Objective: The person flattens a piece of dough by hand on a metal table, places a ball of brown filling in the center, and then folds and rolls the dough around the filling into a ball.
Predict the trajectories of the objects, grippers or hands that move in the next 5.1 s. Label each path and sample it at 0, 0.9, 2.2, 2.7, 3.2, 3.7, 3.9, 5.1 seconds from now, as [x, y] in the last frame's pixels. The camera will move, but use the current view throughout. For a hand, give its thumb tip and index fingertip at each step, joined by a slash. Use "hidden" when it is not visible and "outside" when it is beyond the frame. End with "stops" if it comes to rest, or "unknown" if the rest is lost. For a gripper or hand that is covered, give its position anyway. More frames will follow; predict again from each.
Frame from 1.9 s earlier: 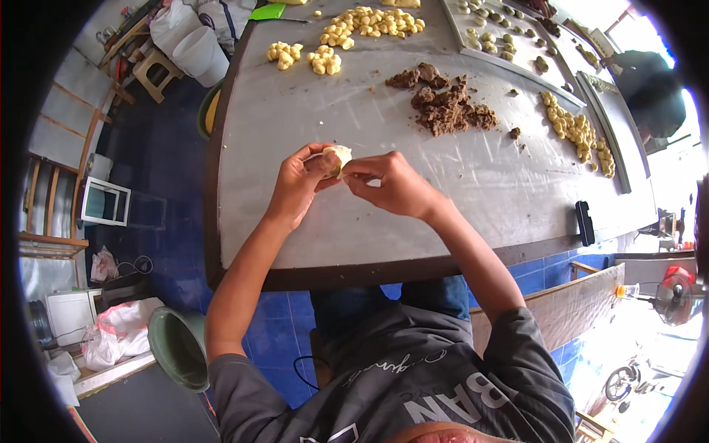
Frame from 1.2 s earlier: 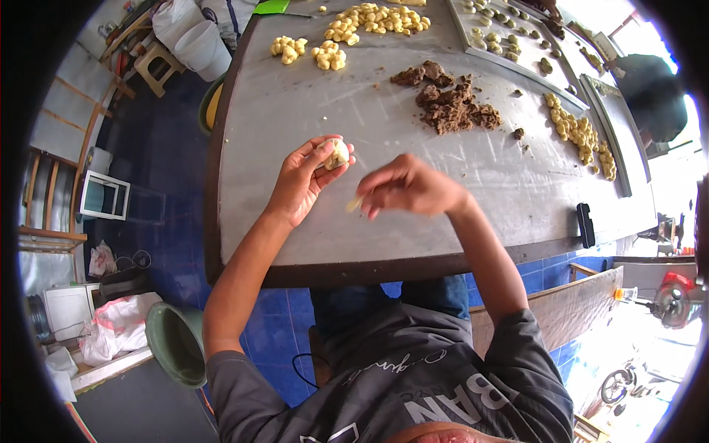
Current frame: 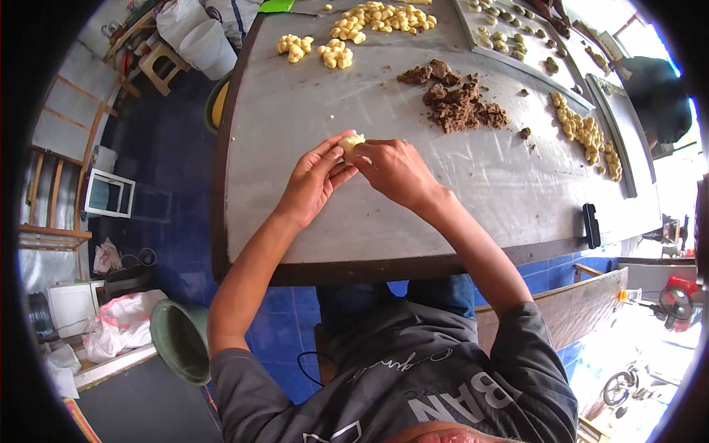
filled dough ball: [352, 147] [357, 156] [355, 160] [347, 155] [353, 156] [351, 156] [348, 158] [361, 163]
left hand: [337, 146]/[355, 136] [350, 152]/[361, 142] [351, 159]/[350, 145] [337, 148]/[340, 139] [348, 157]/[349, 137] [342, 148]/[348, 135] [343, 151]/[349, 139] [353, 156]/[367, 144]
right hand: [357, 162]/[361, 159] [374, 165]/[378, 166] [377, 166]/[381, 167] [405, 169]/[403, 163] [354, 182]/[353, 150] [359, 188]/[363, 155] [356, 185]/[356, 170] [372, 168]/[367, 163]

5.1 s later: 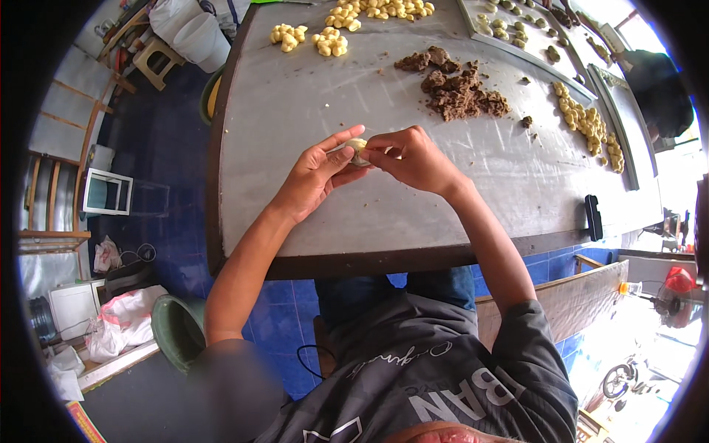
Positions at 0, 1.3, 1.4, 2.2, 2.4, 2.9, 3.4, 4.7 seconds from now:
filled dough ball: [358, 152] [357, 158] [356, 160] [355, 165] [362, 166] [363, 169] [364, 179] [332, 157]
left hand: [350, 145]/[364, 132] [342, 147]/[371, 139] [345, 149]/[372, 142] [357, 159]/[366, 138] [347, 146]/[370, 133] [365, 172]/[365, 133] [369, 183]/[366, 131] [349, 172]/[345, 137]
right hand: [369, 157]/[364, 152] [361, 178]/[355, 130] [360, 181]/[350, 141] [351, 188]/[348, 145] [355, 191]/[346, 148] [348, 187]/[345, 147] [353, 193]/[345, 167] [394, 162]/[418, 91]

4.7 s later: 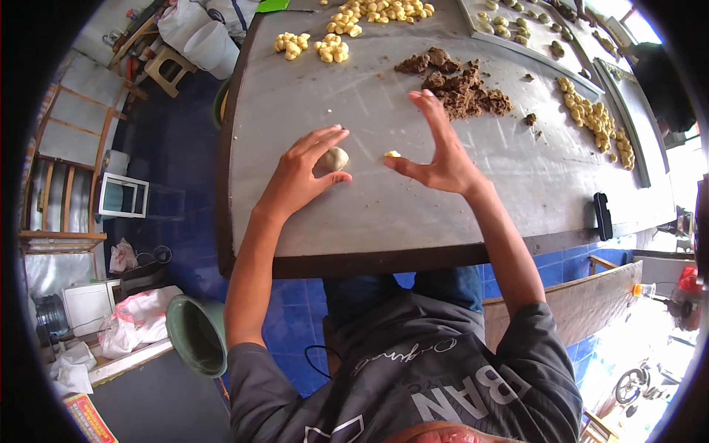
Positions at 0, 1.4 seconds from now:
left hand: [349, 175]/[345, 141] [354, 165]/[346, 116]
right hand: [391, 164]/[411, 93] [478, 133]/[500, 96]

